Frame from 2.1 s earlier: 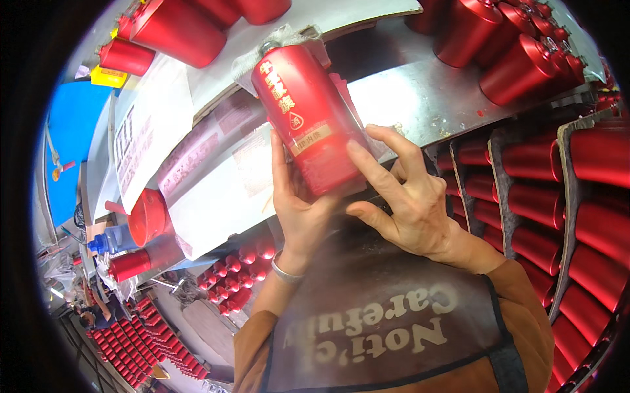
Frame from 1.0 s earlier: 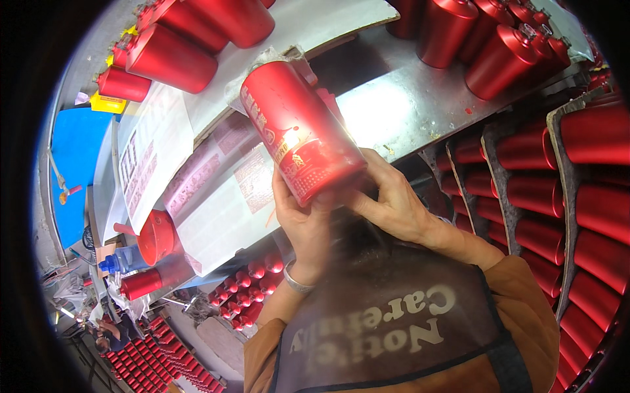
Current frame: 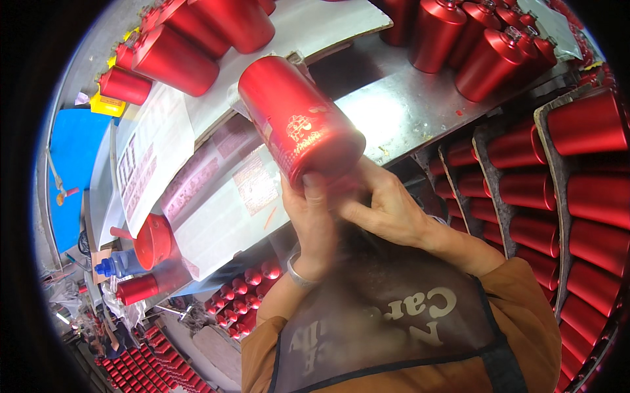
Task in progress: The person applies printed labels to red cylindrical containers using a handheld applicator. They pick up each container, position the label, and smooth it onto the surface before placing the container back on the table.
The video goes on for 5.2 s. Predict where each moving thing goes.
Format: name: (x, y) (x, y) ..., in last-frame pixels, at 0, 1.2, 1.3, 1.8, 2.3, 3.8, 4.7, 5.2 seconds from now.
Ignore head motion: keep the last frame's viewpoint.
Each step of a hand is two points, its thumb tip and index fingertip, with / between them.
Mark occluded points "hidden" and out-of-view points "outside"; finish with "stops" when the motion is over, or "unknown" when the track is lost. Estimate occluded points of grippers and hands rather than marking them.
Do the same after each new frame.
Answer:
red bottle with gold lettering: (300, 123) (299, 139) (298, 139) (300, 139) (298, 140) (296, 140) stops
black squeegee card: hidden (369, 166) (368, 166) (379, 174) (375, 181) (381, 194) (396, 157) (326, 160)
left hand: (300, 175)/(312, 147) (339, 208)/(293, 171) (353, 238)/(300, 194) (279, 179)/(276, 160) unknown
right hand: (339, 204)/(331, 172) (329, 125)/(319, 127) (333, 126)/(320, 127) (344, 134)/(332, 130) (338, 146)/(329, 131) (337, 168)/(332, 132) (377, 112)/(363, 113) (335, 151)/(308, 134)

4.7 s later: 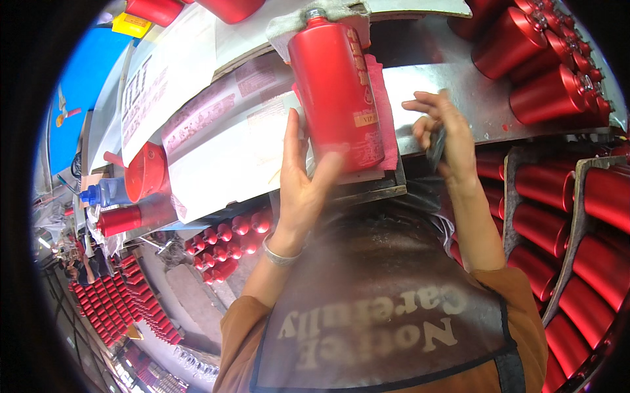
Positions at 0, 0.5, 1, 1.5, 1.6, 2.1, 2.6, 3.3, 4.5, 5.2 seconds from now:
black squeegee card: (435, 149) (371, 130) (375, 162) (382, 156) (416, 142) (408, 154) (404, 138) (379, 153) (413, 145) (375, 150)
left hand: (338, 151)/(294, 114) (346, 160)/(285, 111) (353, 167)/(307, 101) (351, 167)/(300, 114) (348, 167)/(299, 112) (357, 165)/(302, 104) (344, 167)/(293, 109) (346, 163)/(308, 104) (345, 164)/(300, 106) (351, 166)/(305, 103)
right hand: (431, 95)/(413, 91) (384, 122)/(362, 93) (396, 177)/(391, 162) (388, 160)/(390, 128) (419, 131)/(426, 109) (420, 140)/(421, 114) (417, 130)/(419, 110) (394, 151)/(395, 127) (416, 128)/(423, 115) (388, 150)/(392, 124)

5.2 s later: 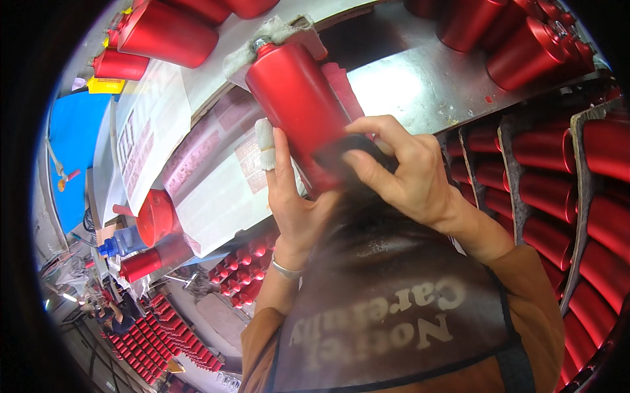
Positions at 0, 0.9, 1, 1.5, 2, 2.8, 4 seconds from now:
black squeegee card: (349, 160) (380, 143) (392, 138) (354, 166) (380, 141) (355, 212) (320, 233)
left hand: (336, 177)/(276, 131) (334, 175)/(280, 122) (331, 176)/(271, 131) (327, 177)/(268, 144) (322, 182)/(267, 141) (323, 179)/(268, 141) (325, 181)/(282, 142)
right hand: (363, 156)/(361, 130) (385, 128)/(385, 115) (400, 121)/(398, 105) (370, 158)/(371, 133) (386, 123)/(377, 114) (384, 210)/(372, 204) (347, 224)/(329, 226)

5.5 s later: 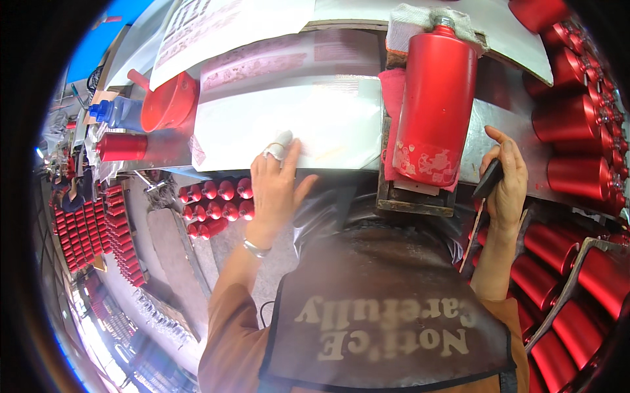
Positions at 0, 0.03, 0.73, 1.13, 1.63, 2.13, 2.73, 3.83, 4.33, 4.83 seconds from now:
black squeegee card: (488, 180) (487, 180) (495, 183) (485, 172) (477, 171) (470, 169) (482, 143) (468, 169) (479, 157) (473, 156)
clear label with printed text: hidden hidden (416, 69) (464, 96) (437, 92) (444, 94) (447, 98) (441, 95) stops
left hand: (307, 175)/(297, 140) (307, 174)/(298, 142) (406, 85)/(415, 69) (443, 151)/(454, 108) (419, 83)/(401, 56) (438, 106)/(405, 58) (444, 70)/(412, 48) (443, 106)/(410, 52) (442, 99)/(408, 53) (448, 106)/(407, 51)
right hand: (506, 143)/(487, 130) (505, 143)/(486, 130) (516, 144)/(499, 160) (498, 118)/(473, 119) (462, 103)/(466, 81) (448, 116)/(466, 80) (458, 66)/(468, 63) (446, 111)/(471, 75) (458, 86)/(462, 75) (454, 80)/(463, 64)

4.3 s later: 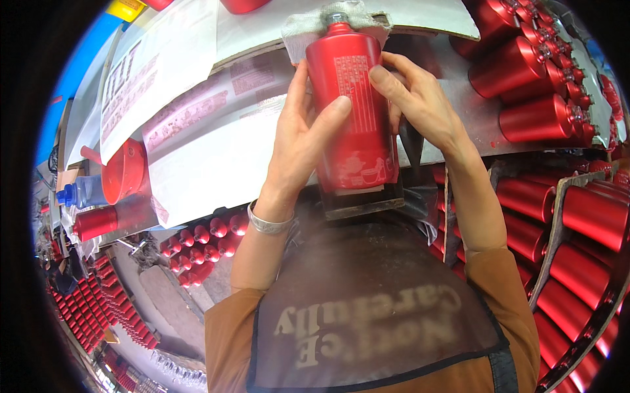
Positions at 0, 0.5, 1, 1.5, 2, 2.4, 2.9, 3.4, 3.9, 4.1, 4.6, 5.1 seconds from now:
black squeegee card: (411, 140) (406, 141) (406, 139) (403, 132) (403, 129) (413, 157) (408, 161) (408, 162) (411, 158) (415, 144) (405, 130) (405, 129)
left hand: (348, 100)/(312, 61) (357, 105)/(310, 61) (353, 102)/(310, 62) (337, 63)/(307, 54) (323, 57)/(309, 54) (321, 94)/(313, 75) (344, 107)/(316, 74) (344, 109)/(314, 76) (344, 110)/(316, 77) (346, 101)/(311, 68) (348, 82)/(308, 56) (336, 74)/(307, 56)
right hand: (363, 80)/(376, 62) (361, 74)/(374, 51) (363, 71)/(375, 57) (356, 58)/(371, 48) (361, 54)/(371, 47) (375, 95)/(380, 73) (361, 110)/(383, 68) (362, 112)/(380, 71) (370, 104)/(380, 74) (373, 80)/(379, 63) (356, 65)/(378, 48) (359, 62)/(377, 48)

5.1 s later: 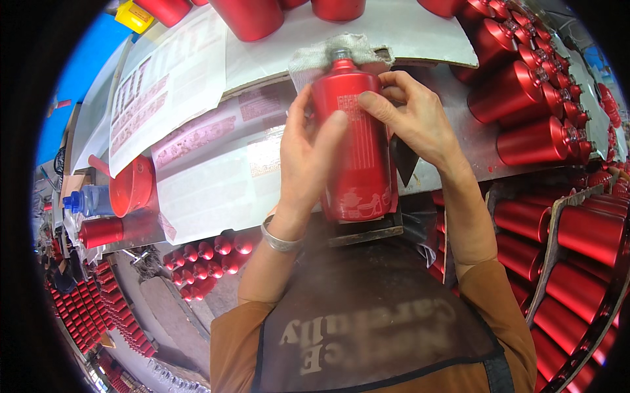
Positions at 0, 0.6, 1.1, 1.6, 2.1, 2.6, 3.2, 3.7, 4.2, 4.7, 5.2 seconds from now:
left hand: (340, 112)/(312, 89) (335, 96)/(315, 87) (340, 109)/(312, 86) (356, 142)/(312, 91) (344, 131)/(312, 92) (347, 123)/(316, 91) (356, 136)/(314, 93) (358, 137)/(313, 92) (357, 135)/(314, 95) (351, 137)/(313, 93) (358, 146)/(314, 95)

